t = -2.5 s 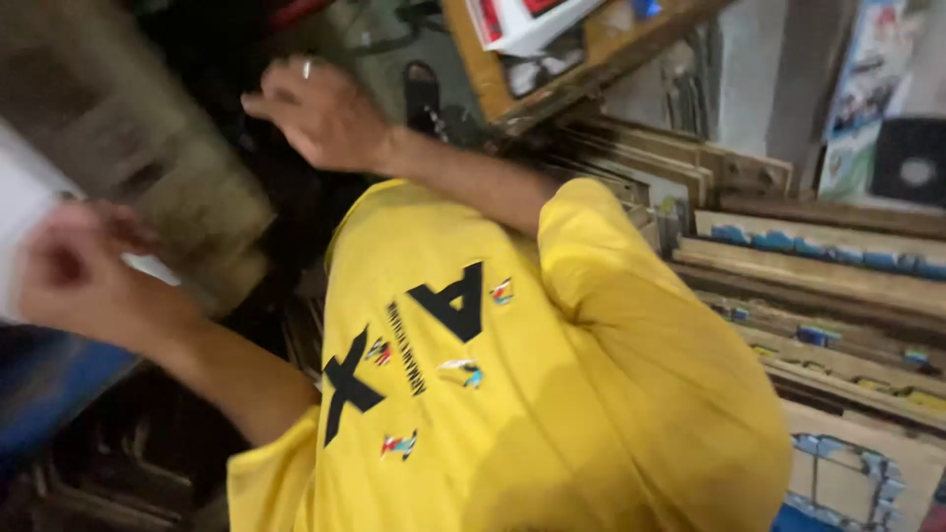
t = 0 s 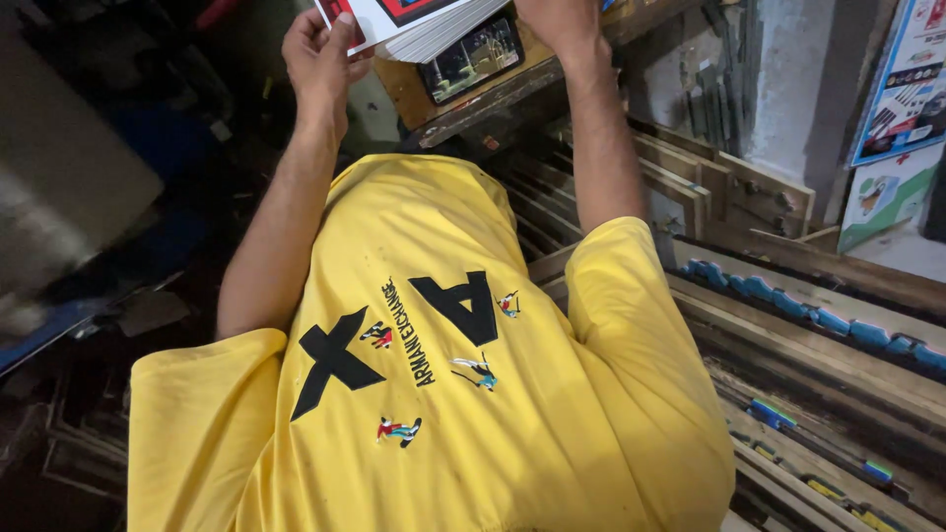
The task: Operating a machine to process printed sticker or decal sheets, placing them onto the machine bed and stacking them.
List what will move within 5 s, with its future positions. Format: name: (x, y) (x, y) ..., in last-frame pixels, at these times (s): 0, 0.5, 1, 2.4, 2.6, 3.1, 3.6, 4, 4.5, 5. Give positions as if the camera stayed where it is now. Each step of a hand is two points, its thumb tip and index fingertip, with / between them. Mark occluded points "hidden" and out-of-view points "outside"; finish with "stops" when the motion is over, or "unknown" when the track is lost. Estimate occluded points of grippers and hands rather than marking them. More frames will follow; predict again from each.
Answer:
red printed decal sheet: (406, 12) (409, 9) outside outside outside outside outside outside hidden hidden
red printed decal sheet: hidden hidden outside outside outside outside outside (45, 13) outside hidden
left hand: (344, 15)/(340, 11) (334, 2)/(342, 12) outside outside outside (357, 8)/(335, 13) outside outside outside outside

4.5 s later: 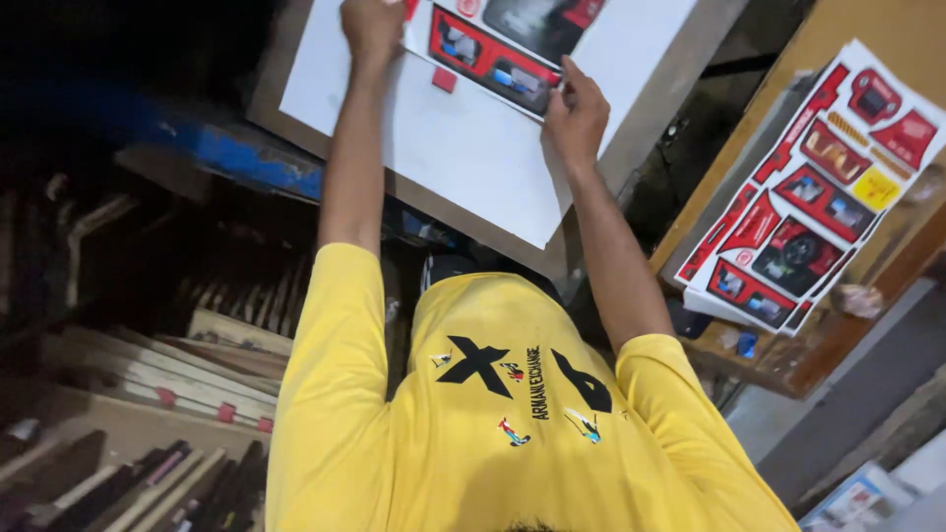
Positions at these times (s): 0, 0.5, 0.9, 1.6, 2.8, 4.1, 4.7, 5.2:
red printed decal sheet: (813, 192) (813, 192) (813, 192) (723, 238) hidden hidden hidden hidden
red printed decal sheet: hidden hidden hidden hidden (743, 254) (786, 271) (553, 41) outside
left hand: outside (436, 99)/(444, 106) (648, 241)/(646, 233) (718, 194)/(711, 181) (429, 80)/(427, 90) (737, 196)/(720, 206) (443, 9)/(436, 18) (488, 69)/(491, 70)
right hand: (558, 92)/(567, 57) (578, 220)/(585, 201) (596, 300)/(601, 284) (696, 256)/(697, 247) (554, 164)/(561, 138) unknown

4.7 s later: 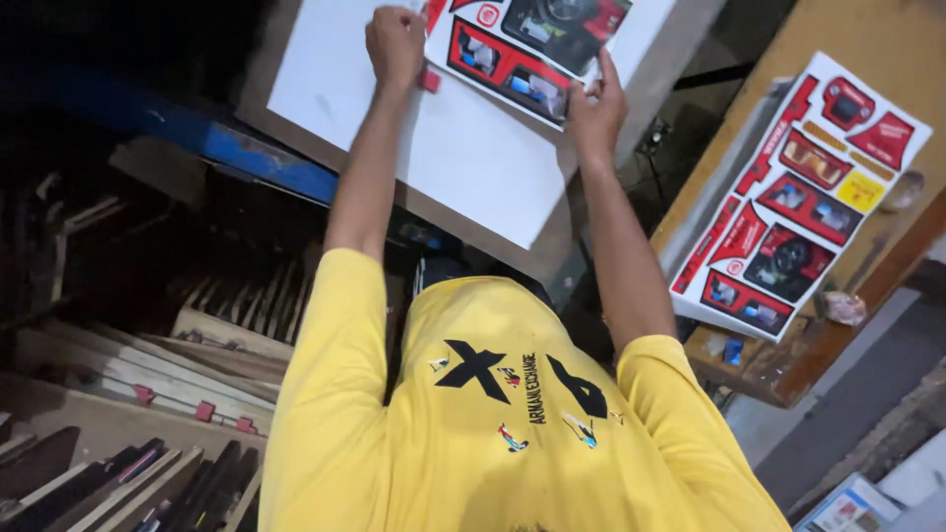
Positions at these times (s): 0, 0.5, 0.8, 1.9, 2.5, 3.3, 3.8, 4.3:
red printed decal sheet: (525, 41) outside hidden hidden hidden hidden hidden hidden
red printed decal sheet: (801, 199) (801, 199) (801, 199) (759, 263) (518, 41) hidden hidden hidden
red printed decal sheet: hidden hidden hidden (731, 274) (731, 274) (731, 274) (710, 278) (836, 323)
left hand: (422, 8)/(415, 17) (444, 61)/(451, 64) (626, 509)/outside (727, 205)/(713, 217) (418, 11)/(411, 22) (558, 176)/(552, 194) (646, 238)/(635, 239) (744, 229)/(723, 236)
right hand: (580, 83)/(605, 47) (556, 152)/(557, 122) (558, 261)/(560, 247) unknown

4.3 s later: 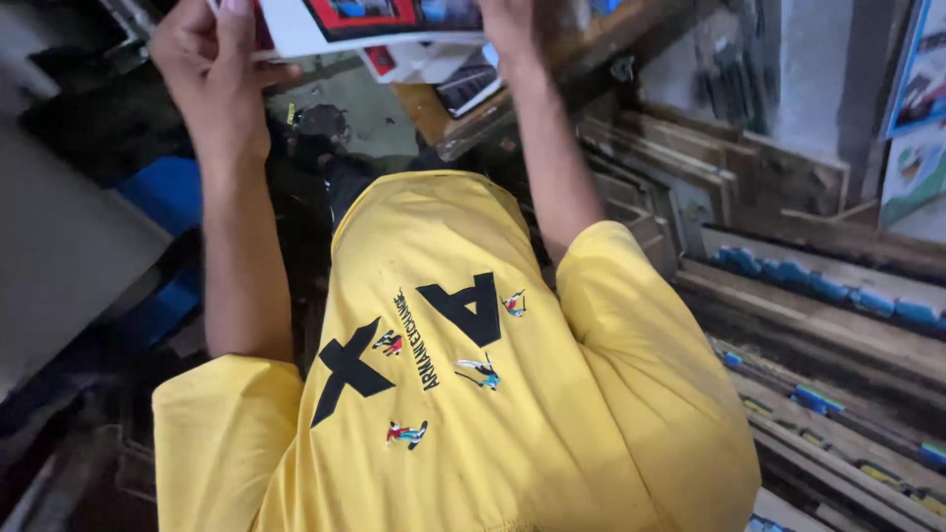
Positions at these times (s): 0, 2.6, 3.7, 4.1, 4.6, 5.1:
red printed decal sheet: (414, 59) (357, 10) hidden hidden hidden hidden
red printed decal sheet: hidden (385, 29) (385, 29) (385, 29) (427, 15) (293, 45)
left hand: (234, 11)/(267, 30) outside outside (314, 96)/(308, 84) (356, 32)/(349, 59) (118, 65)/(142, 72)

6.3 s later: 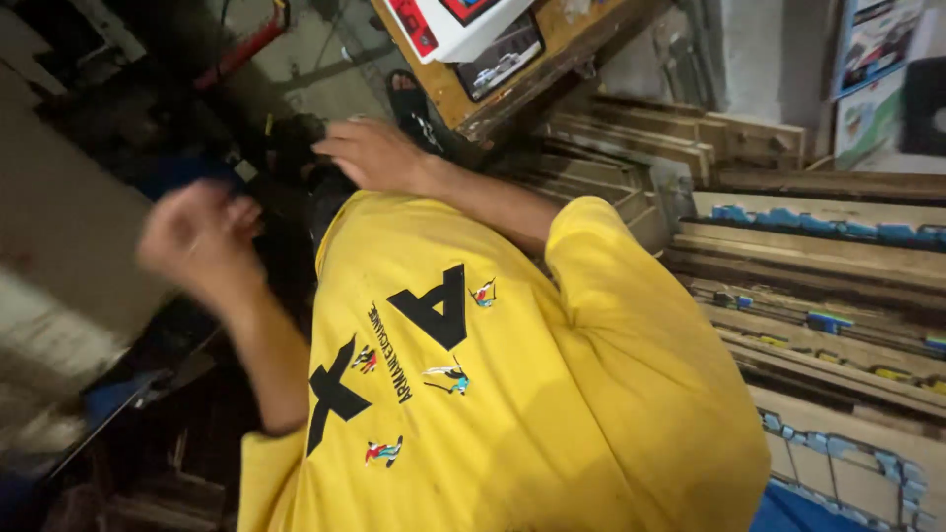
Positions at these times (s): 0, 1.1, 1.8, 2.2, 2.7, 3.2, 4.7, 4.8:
red printed decal sheet: (451, 21) outside outside outside hidden hidden hidden hidden
red printed decal sheet: hidden (481, 26) (481, 26) (481, 26) (481, 26) (432, 21) outside outside
left hand: (196, 193)/(203, 198) outside outside outside (486, 286)/(502, 279) (381, 43)/(379, 63) outside outside

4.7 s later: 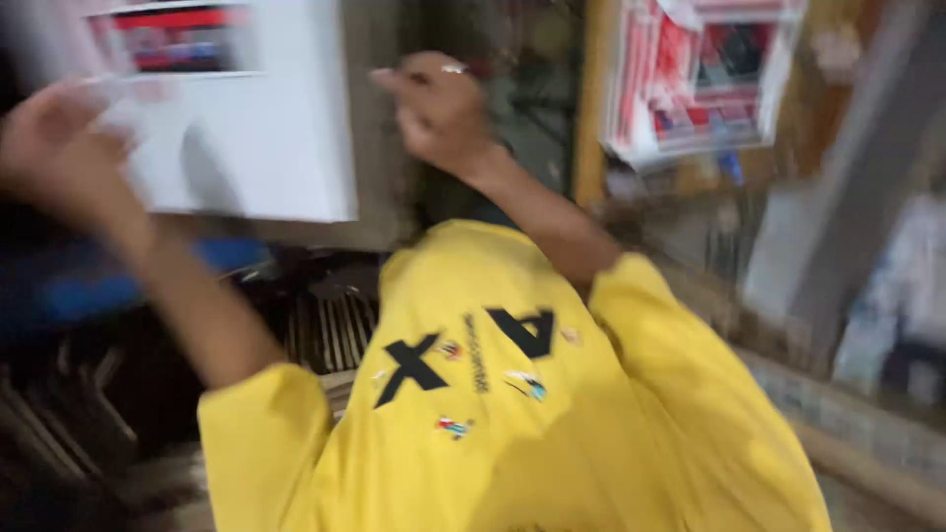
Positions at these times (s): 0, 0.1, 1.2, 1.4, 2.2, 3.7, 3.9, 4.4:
red printed decal sheet: (702, 71) (702, 71) (770, 103) (806, 114) outside hidden hidden hidden
red printed decal sheet: hidden hidden (647, 127) (647, 127) (647, 127) (659, 95) (684, 85) outside
left hand: (100, 122)/(89, 113) (103, 166)/(108, 165) (630, 61)/(618, 79) (639, 55)/(623, 65) (183, 0)/(171, 13) (606, 72)/(592, 91) (640, 39)/(629, 53) outside/(251, 13)
right hand: (404, 102)/(382, 82) (436, 116)/(420, 100) (668, 160)/(685, 116) (663, 166)/(680, 108) outside (702, 124)/(701, 119) (687, 105)/(683, 84) outside

